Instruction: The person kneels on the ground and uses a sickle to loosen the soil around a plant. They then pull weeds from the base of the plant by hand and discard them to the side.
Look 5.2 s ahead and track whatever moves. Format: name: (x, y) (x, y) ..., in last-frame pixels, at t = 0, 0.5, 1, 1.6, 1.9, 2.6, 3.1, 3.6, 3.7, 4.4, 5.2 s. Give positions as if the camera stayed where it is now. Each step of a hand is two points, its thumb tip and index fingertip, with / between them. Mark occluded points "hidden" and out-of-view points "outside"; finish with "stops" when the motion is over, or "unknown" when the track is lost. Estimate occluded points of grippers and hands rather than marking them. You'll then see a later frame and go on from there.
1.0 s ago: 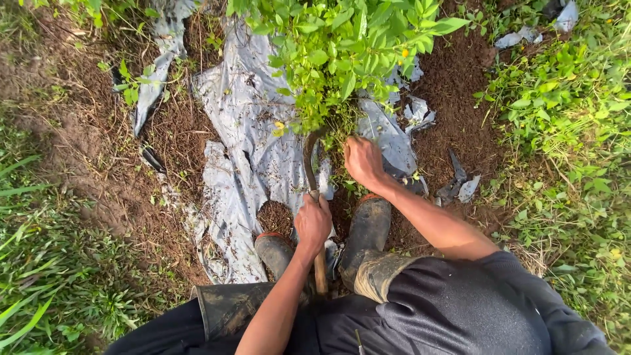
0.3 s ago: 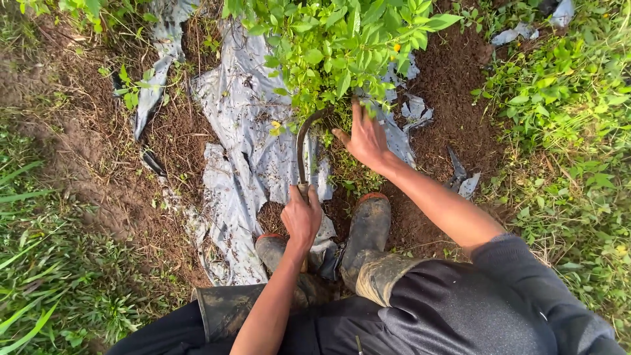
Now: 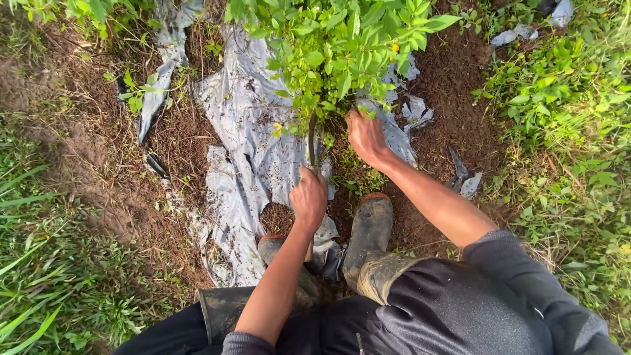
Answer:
curved sickle with wooden handle: (313, 172) (306, 192) (310, 172) (296, 169) (302, 191) (298, 191) (288, 177) (286, 180) (286, 183) (298, 180) (299, 187)
bunch of small green weeds: (360, 175) (348, 169) (357, 168) (350, 166) (348, 168) (351, 167) (355, 166) (362, 167) (362, 167) (362, 167) (377, 167)
left hand: (317, 175)/(315, 181) (313, 189)/(312, 198) (314, 172)/(313, 179) (305, 171)/(300, 179) (310, 192)/(300, 197) (307, 190)/(301, 199) (302, 181)/(296, 191) (296, 180)/(292, 191) (298, 183)/(291, 193) (308, 182)/(300, 191) (310, 190)/(301, 198)
right hand: (354, 124)/(351, 120) (358, 152)/(353, 148) (354, 114)/(355, 113) (358, 153)/(354, 152) (343, 180)/(354, 156) (351, 183)/(349, 170) (352, 183)/(348, 169) (354, 176)/(344, 147) (348, 172)/(326, 132) (357, 200)/(355, 162) (360, 196)/(353, 176)

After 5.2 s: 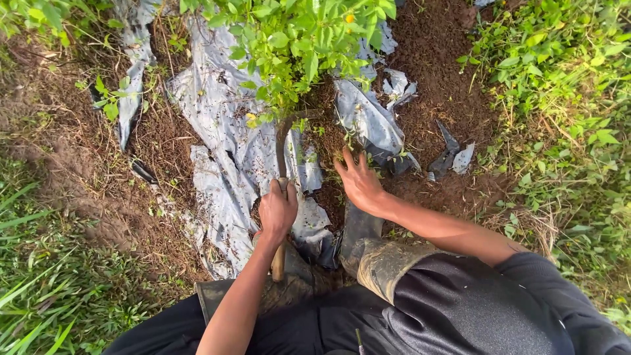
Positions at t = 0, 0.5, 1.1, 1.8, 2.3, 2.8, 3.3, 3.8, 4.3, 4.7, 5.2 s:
curved sickle with wooden handle: (283, 182) (281, 172) (288, 169) (246, 180) (270, 183) (286, 171) (292, 163) (299, 162) (297, 175) (271, 166) (313, 140)
bunch of small green weeds: (353, 154) (488, 88) hidden hidden hidden hidden hidden hidden hidden hidden hidden
small tuft of thin weeds: hidden hidden hidden (270, 111) (270, 111) (263, 87) (253, 91) (260, 100) (299, 118) (339, 119) (591, 187)
left hand: (294, 184)/(287, 193) (287, 174)/(285, 184) (298, 174)/(293, 184) (255, 177)/(259, 186) (278, 183)/(280, 192) (295, 169)/(290, 176) (297, 166)/(297, 175) (303, 162)/(302, 170) (300, 172)/(300, 177) (284, 168)/(279, 178) (328, 144)/(320, 160)
right hand: (348, 184)/(339, 164) (473, 91)/(488, 74) (353, 178)/(350, 165) (292, 143)/(278, 133) (297, 104)/(296, 101) (303, 101)/(299, 104) (301, 104)/(302, 109) (308, 104)/(307, 114) (342, 104)/(341, 109) (343, 128)/(342, 122) (391, 125)/(392, 123)

